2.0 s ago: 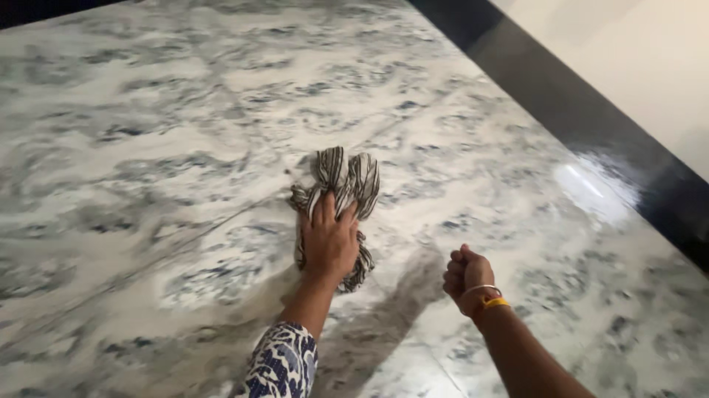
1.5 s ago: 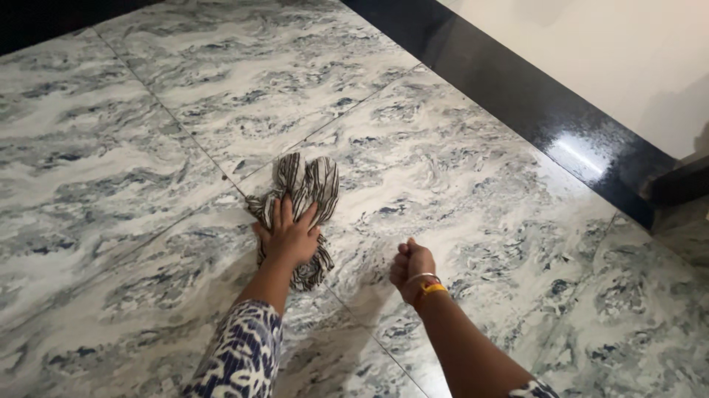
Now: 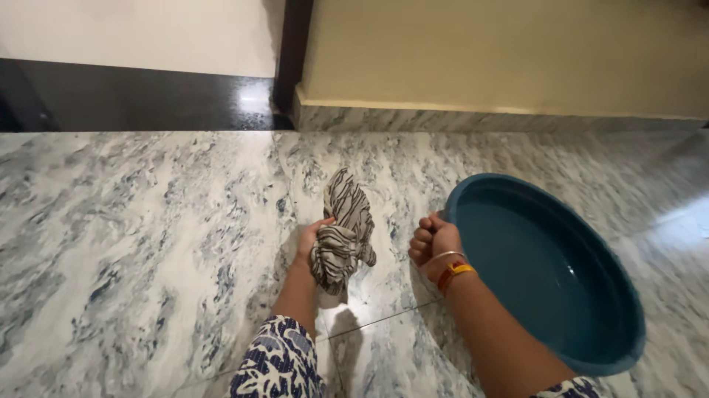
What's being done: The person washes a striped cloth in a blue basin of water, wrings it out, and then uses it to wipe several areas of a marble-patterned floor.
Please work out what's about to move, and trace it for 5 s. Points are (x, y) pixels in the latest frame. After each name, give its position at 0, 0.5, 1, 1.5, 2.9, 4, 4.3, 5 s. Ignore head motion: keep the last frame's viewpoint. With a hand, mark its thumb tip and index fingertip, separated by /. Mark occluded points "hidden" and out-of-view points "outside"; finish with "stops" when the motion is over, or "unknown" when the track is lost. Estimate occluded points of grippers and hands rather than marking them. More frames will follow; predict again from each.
striped cloth: (343, 234) (385, 221) (480, 232) (509, 263) (510, 246) stops
left hand: (330, 219)/(342, 227) (364, 209)/(373, 206) (479, 213)/(477, 218) (492, 245)/(497, 242) (574, 271)/(573, 269) (586, 300)/(579, 301) (604, 311)/(599, 311) (575, 295)/(593, 281)
right hand: (432, 216)/(432, 229) (491, 196)/(493, 218) (524, 230)/(523, 246) (538, 280)/(533, 287) (604, 283)/(582, 278) (681, 301)/(626, 300) (661, 323)/(645, 322) (646, 324)/(645, 318)

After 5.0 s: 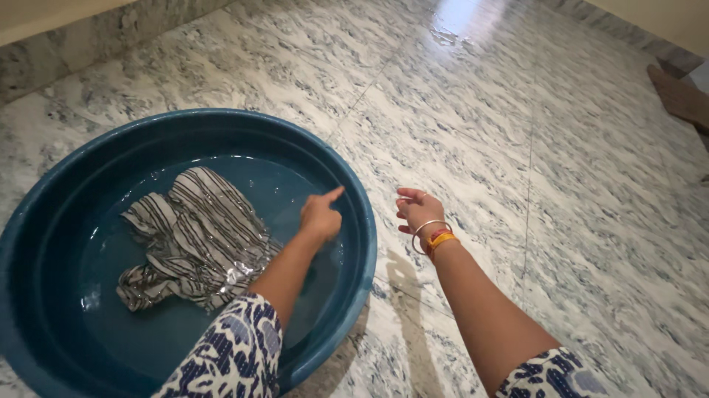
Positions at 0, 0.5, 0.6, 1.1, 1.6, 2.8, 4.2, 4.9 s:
striped cloth: (197, 240) (197, 240) (197, 240) (187, 227) (192, 249) (208, 213) (226, 226) (225, 200)
left hand: (329, 215)/(340, 185) (279, 206)/(274, 204) (257, 217)/(251, 222) (240, 291)/(239, 255) (196, 169)/(213, 181) (163, 120)/(151, 114) (225, 217)/(233, 202) (162, 132)/(171, 140)
right hand: (397, 202)/(397, 193) (332, 205)/(331, 202) (310, 218)/(304, 214) (241, 300)/(253, 244) (225, 231)/(238, 222) (290, 177)/(282, 183) (245, 227)/(251, 190) (242, 148)/(243, 147)

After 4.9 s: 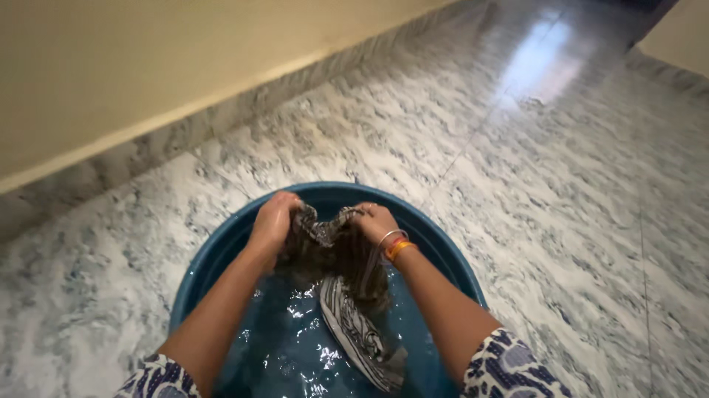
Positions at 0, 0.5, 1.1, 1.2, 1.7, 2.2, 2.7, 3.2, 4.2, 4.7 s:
striped cloth: (341, 271) (337, 251) (324, 239) (323, 246) (319, 270) (318, 279) (318, 227) (303, 244) (318, 263) (326, 240)
left hand: (295, 202)/(300, 208) (312, 224)/(269, 182) (300, 264)/(296, 239) (291, 269)/(291, 247) (307, 284)/(307, 247) (298, 295)/(300, 275) (311, 195)/(296, 197) (299, 222)/(302, 217) (298, 268)/(297, 254) (329, 226)/(321, 197)
right hand: (351, 215)/(350, 213) (299, 156)/(307, 147) (372, 152)/(398, 160) (373, 179)/(399, 185) (333, 270)/(348, 223) (350, 285)/(332, 250) (407, 200)/(401, 199) (315, 237)/(313, 217) (319, 279)/(336, 235) (314, 268)/(323, 222)

